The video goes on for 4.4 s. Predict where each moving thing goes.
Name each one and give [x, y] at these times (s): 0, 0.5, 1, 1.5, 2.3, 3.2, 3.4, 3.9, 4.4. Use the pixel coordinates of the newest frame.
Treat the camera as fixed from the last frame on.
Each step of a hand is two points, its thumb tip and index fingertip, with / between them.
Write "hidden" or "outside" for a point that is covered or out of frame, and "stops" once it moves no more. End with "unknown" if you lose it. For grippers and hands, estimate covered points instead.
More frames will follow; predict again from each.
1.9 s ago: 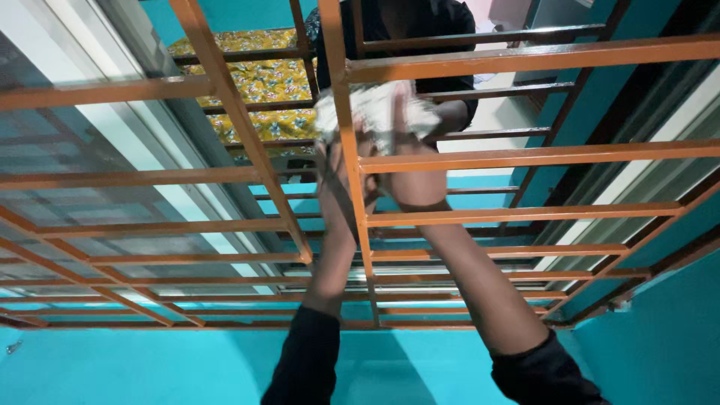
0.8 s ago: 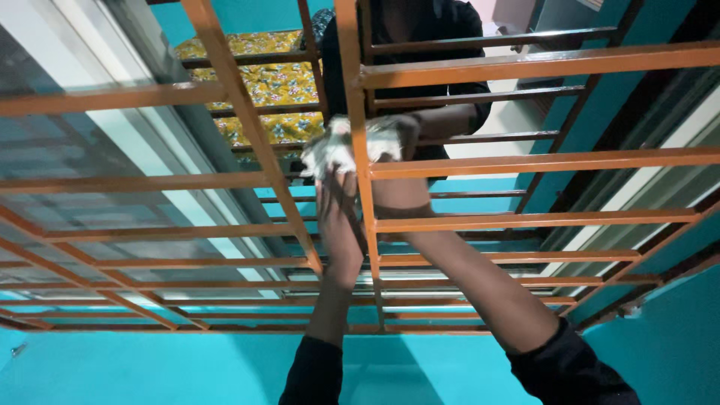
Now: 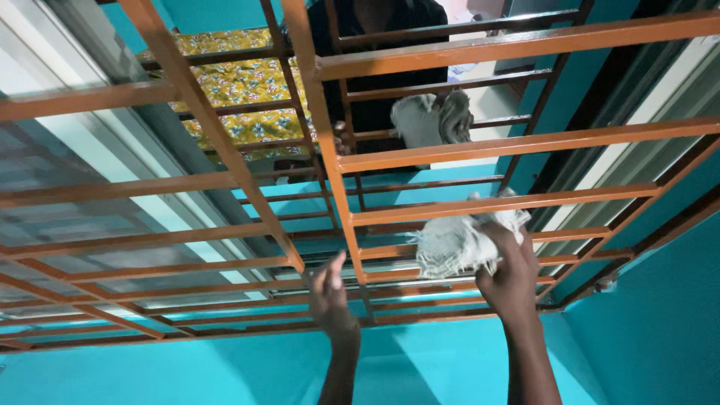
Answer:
white knitted cleaning cloth: [467, 239] [484, 336] [505, 328] [537, 351] [640, 309] [683, 167] [694, 153] [619, 116] [595, 110]
left hand: [337, 277]/[342, 264] [440, 325]/[445, 306] [479, 327]/[463, 302] [511, 337]/[495, 307] [607, 297]/[590, 277] [559, 197]/[567, 147] [566, 182]/[591, 143] [563, 207]/[599, 198] [549, 170]/[578, 142]
right hand: [487, 262]/[482, 226] [505, 328]/[503, 318] [522, 326]/[523, 302] [539, 349]/[502, 334] [690, 304]/[618, 287] [637, 191]/[642, 174] [638, 177]/[642, 153] [600, 159]/[618, 119] [555, 155]/[598, 113]

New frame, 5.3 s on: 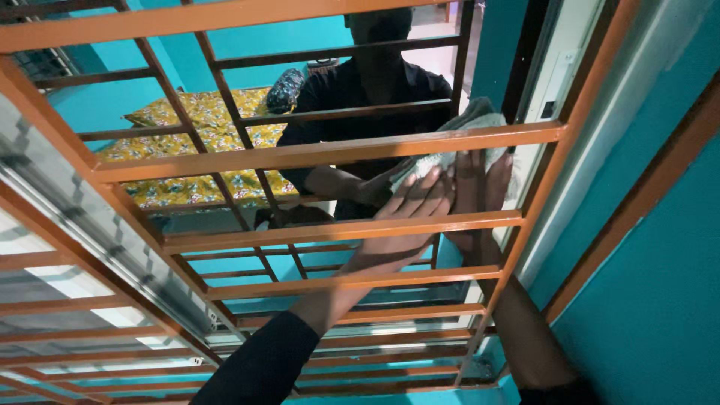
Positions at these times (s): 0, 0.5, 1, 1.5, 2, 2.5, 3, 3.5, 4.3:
white knitted cleaning cloth: [456, 152] [467, 95] [461, 102] [463, 87] [459, 54] [406, 94] [452, 159] [453, 138] [435, 195]
left hand: [436, 218]/[445, 191] [444, 196]/[455, 147] [388, 331]/[394, 311] [369, 230]/[374, 180] [446, 166]/[492, 120] [397, 135]/[422, 110] [407, 182]/[422, 160] [406, 173]/[424, 164] [384, 206]/[392, 202]
right hand: [449, 174]/[464, 146] [444, 134]/[464, 98] [442, 127]/[472, 72] [444, 110]/[478, 50] [463, 105]/[482, 77] [383, 126]/[383, 73] [437, 165]/[447, 131] [438, 159]/[454, 124] [412, 199]/[410, 170]

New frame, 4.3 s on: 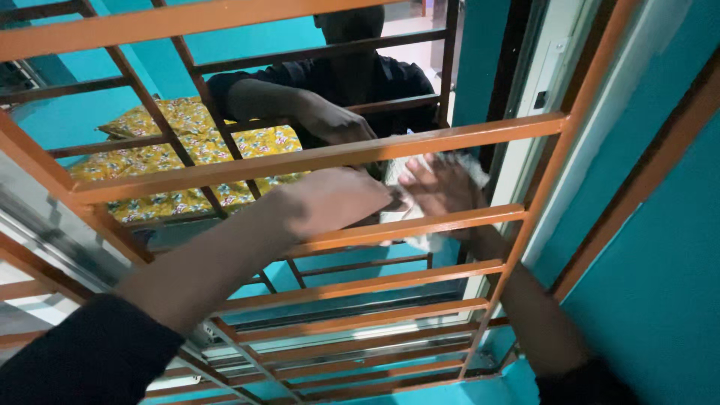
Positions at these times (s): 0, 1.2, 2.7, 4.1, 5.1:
white knitted cleaning cloth: [433, 194] [439, 198] [413, 178] [243, 164] [255, 167]
left hand: [383, 208]/[391, 203] [395, 208]/[430, 180] [363, 244]/[364, 197] [267, 221]/[230, 187] [264, 224]/[245, 199]
right hand: [409, 199]/[405, 170] [510, 299]/[504, 287] [385, 203]/[426, 174] [243, 208]/[216, 173] [249, 203]/[247, 163]

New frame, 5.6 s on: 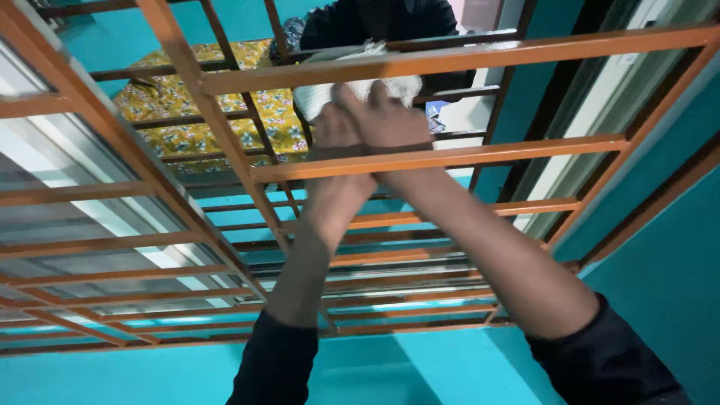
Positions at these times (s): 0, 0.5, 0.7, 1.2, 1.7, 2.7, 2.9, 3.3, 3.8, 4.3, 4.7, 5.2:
white knitted cleaning cloth: [358, 90] [538, 75] [466, 63] [296, 109] [476, 117] [472, 153] [466, 152] [468, 145] [425, 170] [332, 180] [442, 169] [461, 171]
left hand: [373, 153]/[349, 101] [514, 137]/[518, 94] [445, 126]/[438, 97] [352, 169]/[323, 132] [468, 168]/[468, 142] [462, 174]/[471, 157] [462, 179]/[457, 174] [472, 160]/[469, 150] [396, 263]/[386, 255] [347, 210]/[337, 207] [433, 202]/[432, 197] [442, 197]/[438, 189]
right hand: [351, 127]/[344, 85] [502, 108]/[535, 63] [445, 101]/[458, 66] [301, 144]/[288, 111] [463, 144]/[465, 123] [509, 186]/[511, 171] [531, 250]/[522, 240] [448, 197]/[463, 151] [413, 197]/[424, 151] [344, 219]/[323, 174] [437, 201]/[453, 173] [449, 203]/[452, 189]

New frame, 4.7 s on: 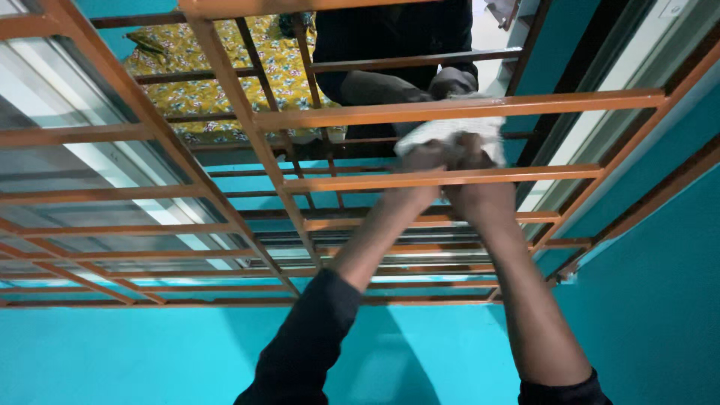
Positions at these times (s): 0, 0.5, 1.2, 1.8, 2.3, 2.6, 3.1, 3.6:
white knitted cleaning cloth: [452, 135] [471, 139] [329, 153] [543, 114] [482, 148] [369, 155] [366, 171] [368, 173]
left hand: [440, 171]/[439, 166] [451, 165]/[446, 157] [355, 185]/[341, 175] [517, 149]/[515, 145] [471, 194]/[463, 178] [385, 199]/[369, 187] [379, 256]/[375, 241] [360, 187]/[350, 183]
right hand: [444, 167]/[463, 138] [457, 172]/[461, 159] [341, 170]/[349, 163] [516, 143]/[538, 128] [471, 171]/[492, 151] [379, 197]/[387, 178] [377, 191]/[371, 180] [385, 185]/[385, 175]

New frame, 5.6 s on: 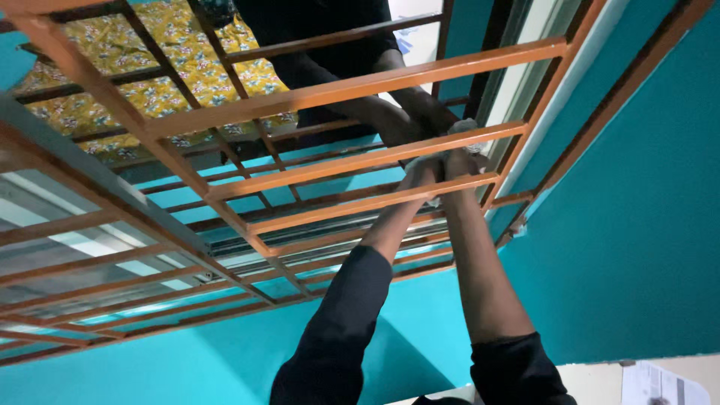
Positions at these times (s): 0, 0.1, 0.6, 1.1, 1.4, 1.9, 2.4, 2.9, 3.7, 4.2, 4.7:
white knitted cleaning cloth: [448, 155] [439, 154] [331, 159] [253, 159] [274, 168] [337, 156] [301, 177] [299, 177] [288, 204] [263, 208] [318, 194]
left hand: [446, 162]/[445, 147] [433, 163]/[431, 149] [309, 197]/[297, 179] [287, 199]/[249, 187] [316, 195]/[291, 167] [355, 211]/[344, 175] [240, 255]/[235, 246] [281, 200]/[287, 199] [266, 209]/[262, 209] [241, 216]/[241, 225] [301, 197]/[304, 194]
right hand: [448, 136]/[454, 133] [445, 133]/[453, 130] [306, 167]/[325, 151] [253, 184]/[233, 161] [294, 187]/[276, 160] [345, 174]/[348, 160] [299, 213]/[304, 172] [303, 225]/[292, 176] [318, 249]/[310, 237] [259, 224]/[254, 216] [314, 205]/[320, 197]

